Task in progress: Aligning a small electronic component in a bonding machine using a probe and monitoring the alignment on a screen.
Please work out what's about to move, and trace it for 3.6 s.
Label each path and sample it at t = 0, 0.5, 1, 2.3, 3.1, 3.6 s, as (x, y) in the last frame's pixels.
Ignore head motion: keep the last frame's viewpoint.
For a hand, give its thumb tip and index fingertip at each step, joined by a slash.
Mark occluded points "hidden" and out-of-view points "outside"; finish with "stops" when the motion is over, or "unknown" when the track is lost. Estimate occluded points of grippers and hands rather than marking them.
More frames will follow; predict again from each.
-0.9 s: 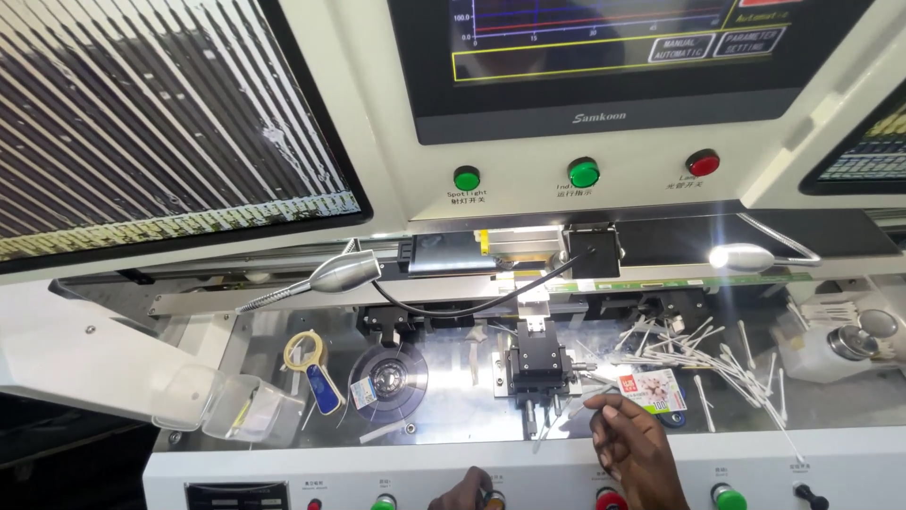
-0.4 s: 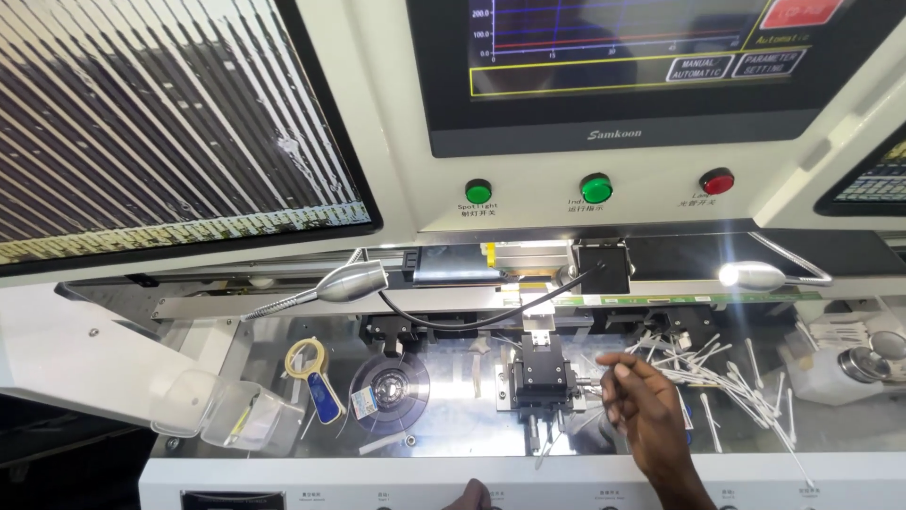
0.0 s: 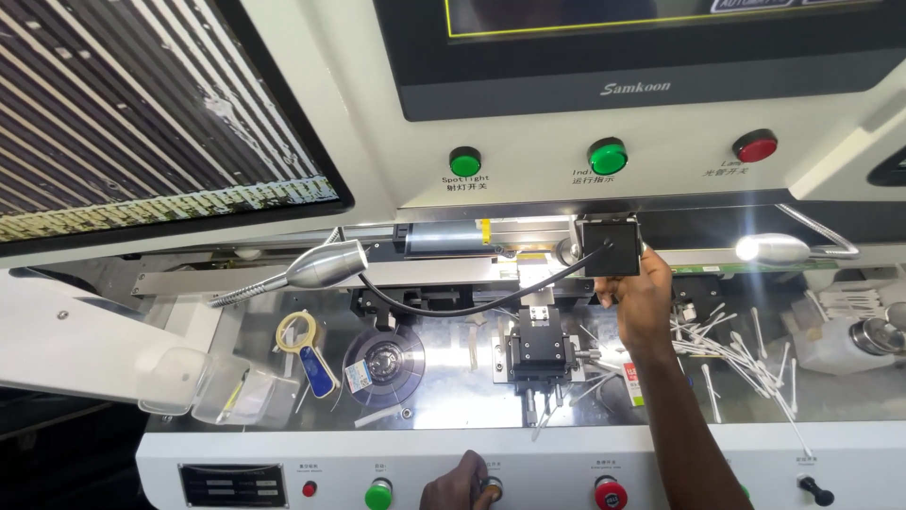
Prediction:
thin cotton swab probe: (597, 323) (584, 306) (572, 290) (535, 273) (584, 289) (801, 372)
right hand: (614, 270)/(605, 259) (610, 264)/(600, 263) (592, 281)/(597, 275) (558, 289)/(569, 255) (606, 299)/(619, 302) (805, 381)/(796, 371)

